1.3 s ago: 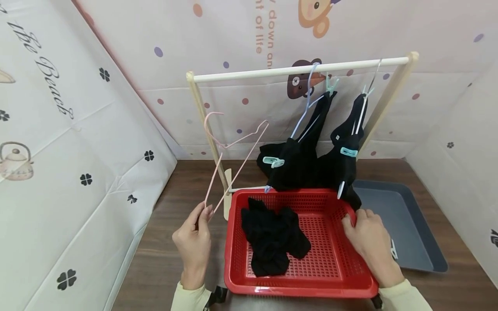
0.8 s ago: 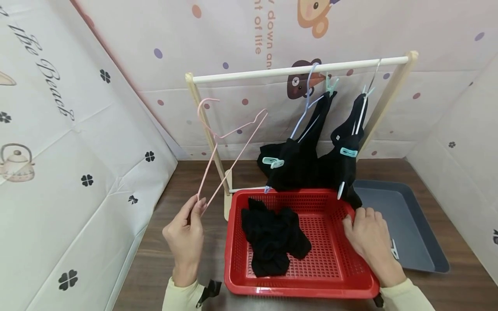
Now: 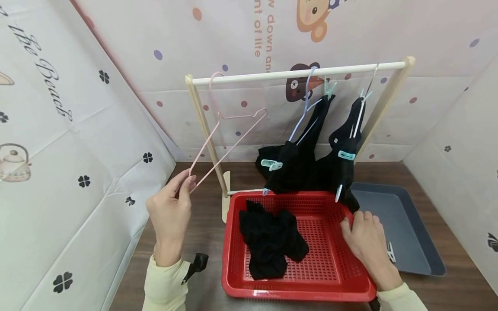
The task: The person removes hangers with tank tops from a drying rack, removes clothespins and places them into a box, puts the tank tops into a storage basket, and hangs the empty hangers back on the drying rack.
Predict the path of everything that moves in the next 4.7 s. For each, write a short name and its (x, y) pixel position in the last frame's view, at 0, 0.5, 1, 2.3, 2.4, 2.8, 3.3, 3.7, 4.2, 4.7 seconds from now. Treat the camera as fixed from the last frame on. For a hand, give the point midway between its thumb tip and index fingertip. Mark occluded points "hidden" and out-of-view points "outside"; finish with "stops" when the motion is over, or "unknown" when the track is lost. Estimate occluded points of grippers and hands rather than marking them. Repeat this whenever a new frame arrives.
blue wire hanger: (303, 117) (303, 117) (303, 117) (303, 116) (303, 116) (297, 112) (280, 110) (266, 127) (260, 156) (263, 189)
black tank top: (295, 162) (295, 162) (295, 162) (294, 161) (294, 161) (292, 159) (287, 157) (280, 167) (281, 173) (283, 182)
mint green clothespin: (329, 88) (329, 88) (329, 88) (341, 95) (341, 95) (344, 90) (341, 86) (332, 101) (325, 131) (318, 176)
mint green clothespin: (272, 164) (272, 164) (272, 164) (259, 154) (258, 154) (251, 150) (225, 152) (209, 170) (206, 193) (204, 212)
left hand: (189, 174) (184, 173) (232, 176) (263, 162) (263, 161) (256, 157) (232, 160) (217, 179) (215, 202) (209, 224)

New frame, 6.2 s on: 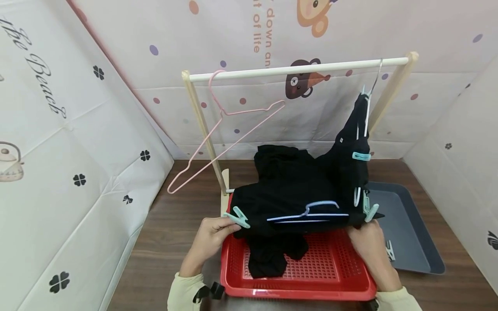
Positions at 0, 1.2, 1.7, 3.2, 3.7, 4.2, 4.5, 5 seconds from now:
mint green clothespin: (369, 210) (357, 207) (356, 206) (391, 199) (400, 211) (403, 234) (405, 236) (403, 244)
right hand: (353, 226) (373, 210) (360, 210) (394, 206) (409, 217) (414, 245) (417, 249) (416, 227)

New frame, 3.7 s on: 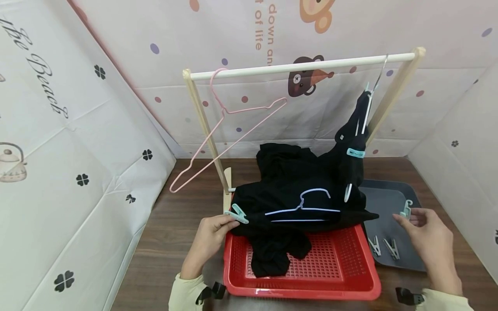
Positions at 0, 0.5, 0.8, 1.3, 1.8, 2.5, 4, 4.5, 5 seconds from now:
mint green clothespin: (406, 211) (409, 234) (411, 236) (411, 245) stops
right hand: (414, 216) (419, 244) (422, 248) (422, 226) (368, 217) (358, 221) (359, 218) (307, 229) (265, 221)

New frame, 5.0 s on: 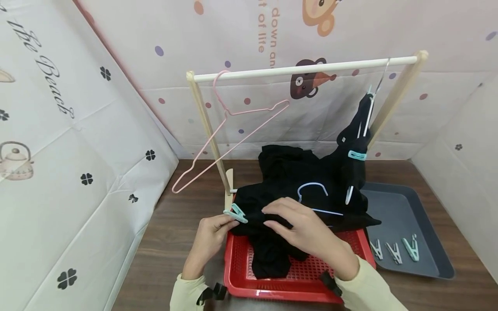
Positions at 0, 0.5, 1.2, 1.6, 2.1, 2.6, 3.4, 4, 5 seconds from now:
mint green clothespin: (237, 214) (238, 213) (238, 214) (240, 214) (238, 214) (240, 209) (271, 216) (326, 207) (395, 203)
right hand: (266, 222) (247, 216) (231, 216) (233, 219) (234, 222) (233, 212) (264, 219) (321, 209) (392, 201)

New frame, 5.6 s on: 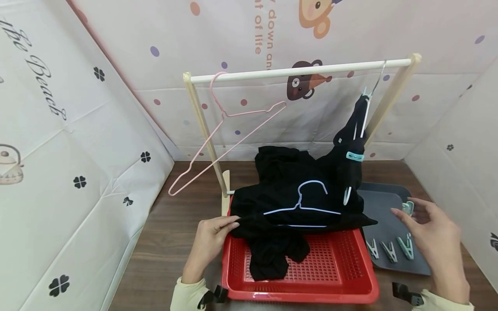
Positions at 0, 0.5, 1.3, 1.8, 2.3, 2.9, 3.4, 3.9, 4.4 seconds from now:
mint green clothespin: (408, 208) (387, 216) (375, 222) (373, 224) (372, 227) (370, 230) hidden hidden hidden
right hand: (410, 209) (393, 219) (378, 226) (376, 225) (383, 223) (396, 203) (356, 213) (333, 212) (333, 219)

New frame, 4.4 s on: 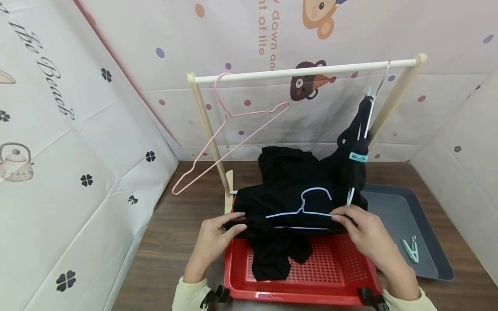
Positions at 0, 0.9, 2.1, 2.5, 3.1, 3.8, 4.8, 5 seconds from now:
blue wire hanger: (302, 214) (303, 214) (312, 207) (330, 188) (310, 206) (291, 217) (258, 211) (247, 201)
black tank top: (294, 195) (295, 196) (291, 197) (290, 198) (291, 203) (289, 206) stops
left hand: (246, 223) (244, 227) (223, 220) (220, 218) (237, 220) (244, 227) (211, 221) (204, 220)
right hand: (336, 220) (342, 219) (355, 215) (361, 213) (351, 217) (334, 219) (357, 221) (355, 225)

